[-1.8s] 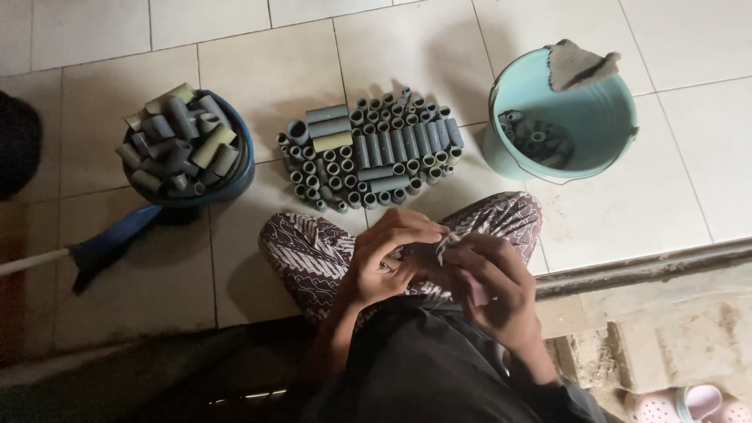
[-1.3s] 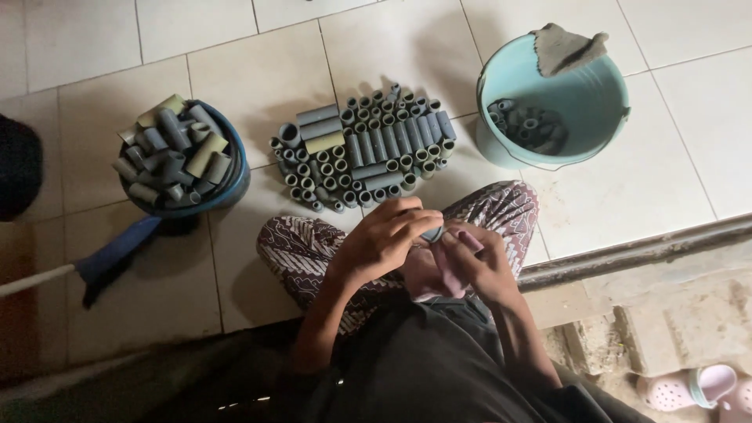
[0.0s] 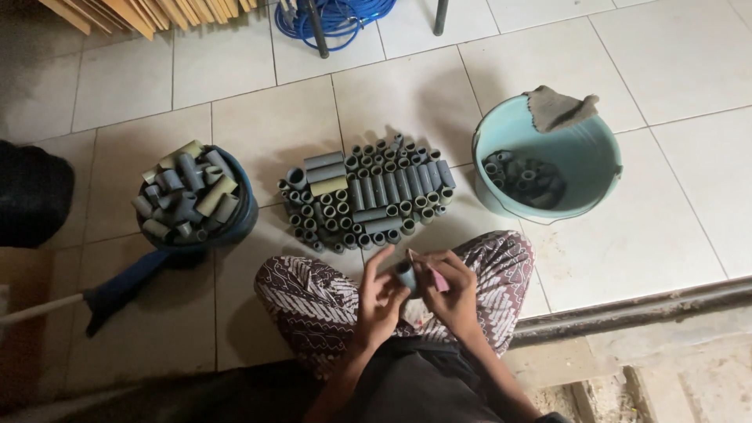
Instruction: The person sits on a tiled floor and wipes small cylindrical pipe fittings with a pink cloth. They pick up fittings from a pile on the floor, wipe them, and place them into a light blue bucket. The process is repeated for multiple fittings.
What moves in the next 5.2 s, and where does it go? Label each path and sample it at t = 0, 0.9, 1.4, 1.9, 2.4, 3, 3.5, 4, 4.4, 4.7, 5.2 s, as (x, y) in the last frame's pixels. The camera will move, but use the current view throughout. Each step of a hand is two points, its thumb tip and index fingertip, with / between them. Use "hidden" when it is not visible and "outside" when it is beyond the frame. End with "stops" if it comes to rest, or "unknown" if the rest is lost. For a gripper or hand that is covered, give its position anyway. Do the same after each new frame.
short gray pipe fitting: (405, 274) (385, 288) (385, 307) (388, 281) (383, 282) (384, 284) (385, 279) (388, 289) (385, 282) (384, 282) (373, 277)
pink cloth: (428, 286) (421, 299) (417, 338) (403, 319) (407, 302) (405, 303) (407, 302) (417, 301) (410, 313) (402, 326) (405, 327)
left hand: (410, 292)/(390, 250) (406, 287)/(404, 274) (401, 316)/(392, 283) (397, 285)/(383, 270) (393, 296)/(379, 266) (394, 296)/(387, 269) (393, 291)/(387, 264) (397, 301)/(395, 286) (393, 292)/(380, 270) (385, 289)/(386, 267) (377, 285)/(372, 259)
right hand: (410, 266)/(407, 266) (412, 284)/(412, 295) (412, 306)/(418, 320) (391, 299)/(396, 323) (401, 290)/(399, 282) (400, 289)/(394, 279) (404, 290)/(397, 284) (412, 291)/(402, 287) (409, 309)/(396, 306) (404, 307)/(399, 309) (422, 308)/(408, 309)

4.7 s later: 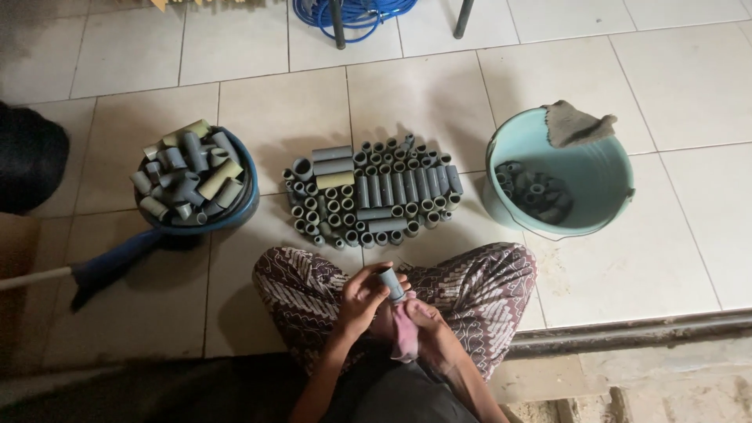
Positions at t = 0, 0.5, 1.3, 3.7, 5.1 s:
short gray pipe fitting: (391, 283) (380, 278) (344, 132) (354, 146) (354, 146)
pink cloth: (402, 329) (404, 330) (453, 289) (450, 291) (458, 294)
left hand: (389, 290)/(391, 267) (380, 285)/(377, 258) (353, 137)/(348, 125) (545, 405)/(551, 416) (528, 199)/(542, 179)
right hand: (406, 310)/(400, 312) (423, 312)/(409, 312) (481, 261)/(483, 253) (474, 267)/(472, 267) (477, 264)/(477, 254)

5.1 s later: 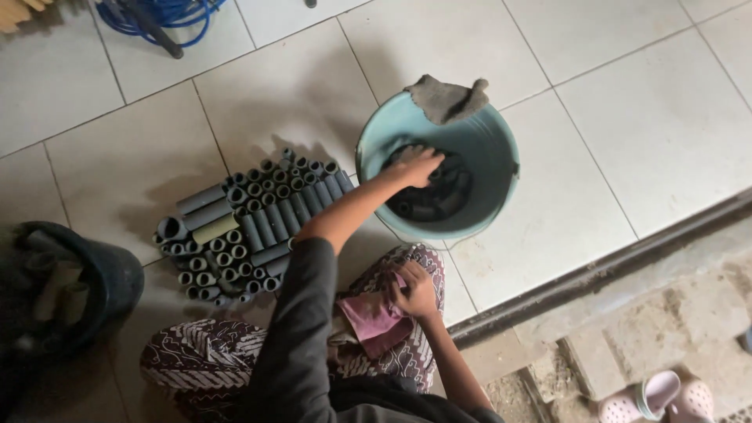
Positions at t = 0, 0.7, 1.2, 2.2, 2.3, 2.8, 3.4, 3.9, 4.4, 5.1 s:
short gray pipe fitting: hidden (435, 169) (325, 283) (245, 353) (256, 362) (243, 369) (237, 381) (229, 390) (257, 371) (238, 390)
pink cloth: (376, 320) (373, 316) (364, 326) (284, 388) (283, 391) (279, 410) outside (265, 422) outside outside
left hand: (432, 184)/(441, 157) (428, 180)/(431, 161) (335, 302)/(323, 265) (263, 370)/(230, 333) (274, 377)/(245, 341) (258, 378)/(245, 360) (245, 394)/(235, 397) (244, 409)/(231, 380) (268, 392)/(252, 374) (246, 402)/(237, 381)
right hand: (388, 281)/(387, 268) (390, 273)/(383, 270) (378, 276)/(377, 279) (272, 369)/(275, 367) (270, 371)/(273, 369) (267, 395)/(267, 389) (238, 415)/(242, 413) (253, 412)/(260, 395) outside/(260, 405) (258, 407)/(262, 403)

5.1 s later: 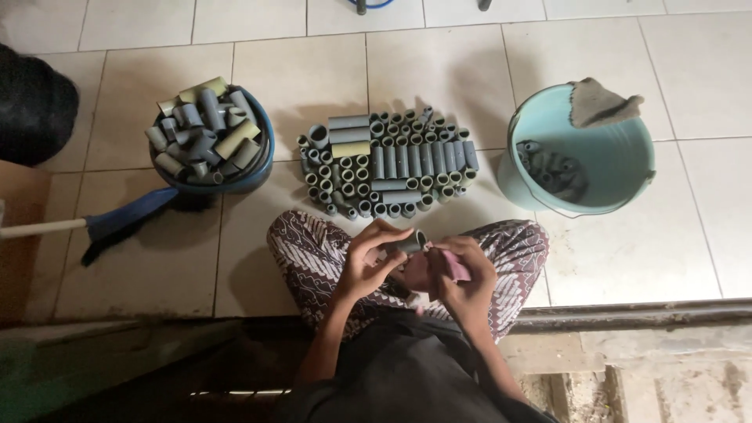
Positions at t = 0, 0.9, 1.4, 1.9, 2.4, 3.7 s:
short gray pipe fitting: (409, 242) (400, 241) (404, 242) (398, 239) (396, 233) (399, 231)
pink cloth: (432, 269) (415, 280) (416, 283) (408, 296) (420, 271) (419, 266)
left hand: (409, 255)/(412, 233) (403, 241)/(403, 218) (413, 253)/(407, 229) (407, 253)/(404, 233) (400, 241)/(401, 227) (401, 234)/(407, 220)
right hand: (432, 254)/(435, 252) (405, 262)/(399, 262) (409, 262)/(404, 273) (412, 267)/(405, 277) (413, 251)/(412, 243) (416, 250)/(414, 247)

